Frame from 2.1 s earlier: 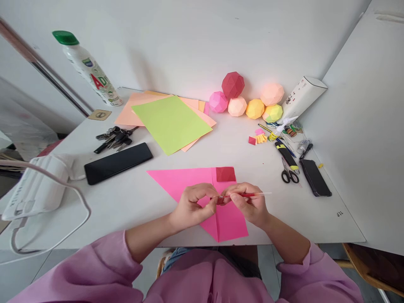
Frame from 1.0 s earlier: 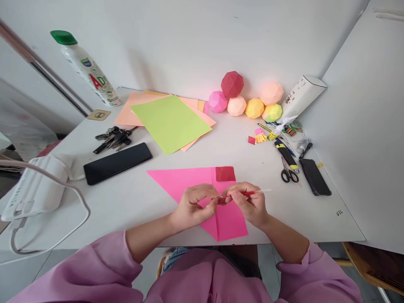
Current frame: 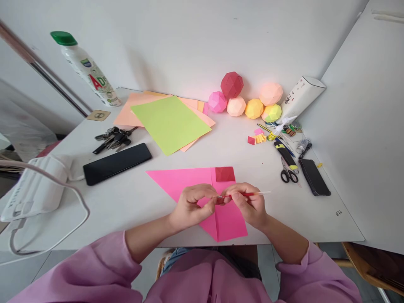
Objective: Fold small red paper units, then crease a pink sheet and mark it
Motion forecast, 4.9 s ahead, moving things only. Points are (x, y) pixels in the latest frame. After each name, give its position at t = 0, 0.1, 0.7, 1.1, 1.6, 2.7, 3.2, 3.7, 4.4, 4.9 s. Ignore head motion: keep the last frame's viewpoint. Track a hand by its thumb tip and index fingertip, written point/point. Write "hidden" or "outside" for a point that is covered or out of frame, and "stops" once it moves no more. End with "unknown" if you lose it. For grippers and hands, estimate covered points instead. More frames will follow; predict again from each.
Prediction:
pink paper sheet: (205, 195) (205, 195) (205, 195) (205, 195) (205, 195) (207, 183) (206, 173) (206, 169) (202, 166) (202, 166)
small red paper rectangle: (225, 174) (225, 174) (225, 174) (225, 174) (225, 174) (225, 169) (226, 195) (229, 197) (230, 192) (231, 191)
thin red pen refill: (247, 194) (249, 194) (250, 192) (249, 202) (240, 202) (238, 175) (242, 196) (246, 194) (247, 187) (247, 187)
left hand: (218, 200)/(222, 204) (216, 198)/(221, 203) (218, 196)/(226, 198) (221, 198)/(226, 202) (222, 199)/(226, 206) (218, 206)/(216, 178) (215, 191)/(219, 175) (222, 191)/(223, 177) (218, 197)/(232, 196) (218, 201)/(238, 196)
right hand: (234, 194)/(229, 197) (236, 193)/(230, 197) (242, 194)/(235, 192) (235, 197)/(230, 193) (228, 198)/(222, 196) (232, 174)/(225, 171) (232, 199)/(226, 196) (236, 199)/(229, 196) (237, 190)/(233, 190) (236, 193)/(232, 188)

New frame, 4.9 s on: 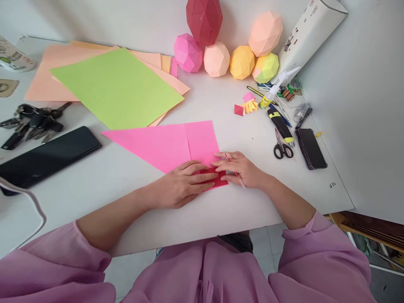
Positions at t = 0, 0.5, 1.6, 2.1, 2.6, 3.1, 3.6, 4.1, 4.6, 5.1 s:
left hand: (200, 190)/(222, 183) (200, 192)/(221, 186) (200, 193)/(218, 186) (200, 194)/(217, 187) (200, 193)/(217, 187) (200, 193)/(217, 189) stops
right hand: (221, 178)/(216, 173) (222, 178)/(216, 173) (224, 179)/(223, 174) stops

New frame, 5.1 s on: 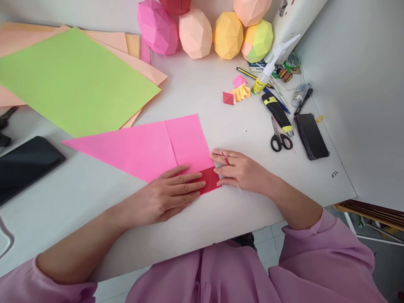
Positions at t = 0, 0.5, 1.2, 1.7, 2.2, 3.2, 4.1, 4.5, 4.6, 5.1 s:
thin red pen refill: (231, 171) (231, 171) (231, 171) (230, 170) (230, 170) (231, 168) (223, 203) (218, 204) stops
left hand: (188, 202)/(207, 197) (188, 202)/(206, 197) (187, 202)/(201, 200) (187, 199)/(199, 198) (187, 199)/(199, 199) (186, 199)/(196, 200) (188, 195)/(193, 199) (186, 192)/(192, 198) stops
right hand: (217, 182)/(217, 176) (218, 182)/(217, 176) (218, 181)/(217, 176) (218, 181)/(217, 176) (218, 182)/(217, 177) (218, 181)/(216, 176) (202, 203)/(202, 218) (205, 204)/(205, 205) (205, 203)/(205, 205) (205, 200)/(205, 204)

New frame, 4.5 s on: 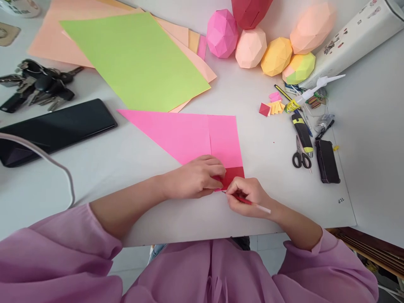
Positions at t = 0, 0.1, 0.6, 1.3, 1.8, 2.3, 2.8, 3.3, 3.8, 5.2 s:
pink paper sheet: (199, 143) (199, 143) (199, 143) (199, 143) (199, 143) (199, 143) (199, 143) (199, 143) (208, 147) (218, 165)
small red paper rectangle: (231, 178) (231, 178) (231, 178) (231, 178) (231, 178) (231, 178) (235, 176) (244, 169) (248, 167) (246, 171)
thin red pen refill: (246, 201) (246, 201) (245, 201) (245, 201) (244, 201) (259, 175) (254, 173) (258, 172) (261, 167) (260, 172)
left hand: (217, 184)/(219, 192) (218, 184)/(219, 192) (218, 184)/(218, 192) (218, 185)/(218, 192) (219, 187)/(220, 193) (219, 182)/(224, 190) (212, 154)/(189, 157) (190, 134)/(182, 140) (195, 141)/(194, 126) (216, 165)/(205, 138)
right hand: (232, 199)/(235, 200) (232, 198)/(234, 200) (232, 196)/(234, 199) (233, 197)/(234, 199) (232, 197)/(234, 199) (244, 171)/(247, 173) (236, 183)/(235, 164) (245, 173)/(244, 163) (247, 170)/(250, 164) (247, 172)/(250, 169)

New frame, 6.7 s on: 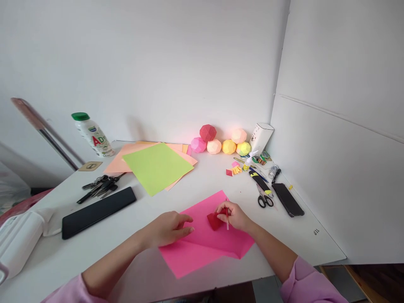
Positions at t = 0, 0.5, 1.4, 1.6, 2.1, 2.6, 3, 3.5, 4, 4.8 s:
pink paper sheet: (207, 236) (203, 247) (208, 239) (210, 238) (209, 239) (210, 230) (220, 234) (219, 236) (223, 239) (223, 238)
small red paper rectangle: (217, 219) (219, 216) (230, 202) (230, 194) (222, 208) (224, 204) (233, 205) (217, 212) (211, 213) (195, 211)
thin red pen refill: (227, 214) (229, 211) (239, 200) (246, 200) (232, 206) (233, 203) (239, 209) (218, 220) (219, 225) (204, 215)
left hand: (192, 227)/(193, 228) (199, 246)/(197, 251) (203, 242)/(206, 219) (203, 239)/(207, 218) (203, 235)/(202, 212) (196, 222)/(193, 204) (203, 236)/(197, 211) (204, 240)/(199, 214) (206, 243)/(203, 215) (203, 244)/(194, 218)
right hand: (217, 217)/(219, 214) (220, 211)/(222, 209) (232, 198)/(232, 198) (235, 196)/(234, 195) (226, 206)/(225, 204) (229, 203)/(229, 201) (237, 207)/(233, 207) (217, 215)/(206, 212) (218, 222)/(205, 218) (202, 209)/(194, 211)

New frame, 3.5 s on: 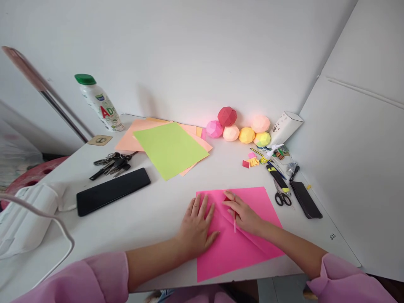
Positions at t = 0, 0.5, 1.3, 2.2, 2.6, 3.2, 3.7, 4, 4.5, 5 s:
small red paper rectangle: (232, 205) (226, 205) (211, 201) stops
thin red pen refill: (235, 214) (235, 219) (222, 207) (221, 206) (221, 205) (222, 208) (222, 210) (221, 210) (221, 210) (229, 202)
left hand: (220, 232)/(214, 205) (223, 236)/(218, 206) (219, 236)/(209, 208) (216, 234)/(212, 204) (216, 235)/(211, 207) (217, 235)/(211, 208) (217, 230)/(212, 212) (212, 214)/(212, 215) stops
right hand: (233, 209)/(222, 204) (234, 215)/(221, 210) (219, 201)/(211, 203) (216, 201)/(210, 200) (217, 199)/(210, 200) (217, 200)/(212, 203) (217, 202)/(214, 206) (218, 203)/(216, 208) (217, 203)/(215, 206) (225, 195)/(221, 197)

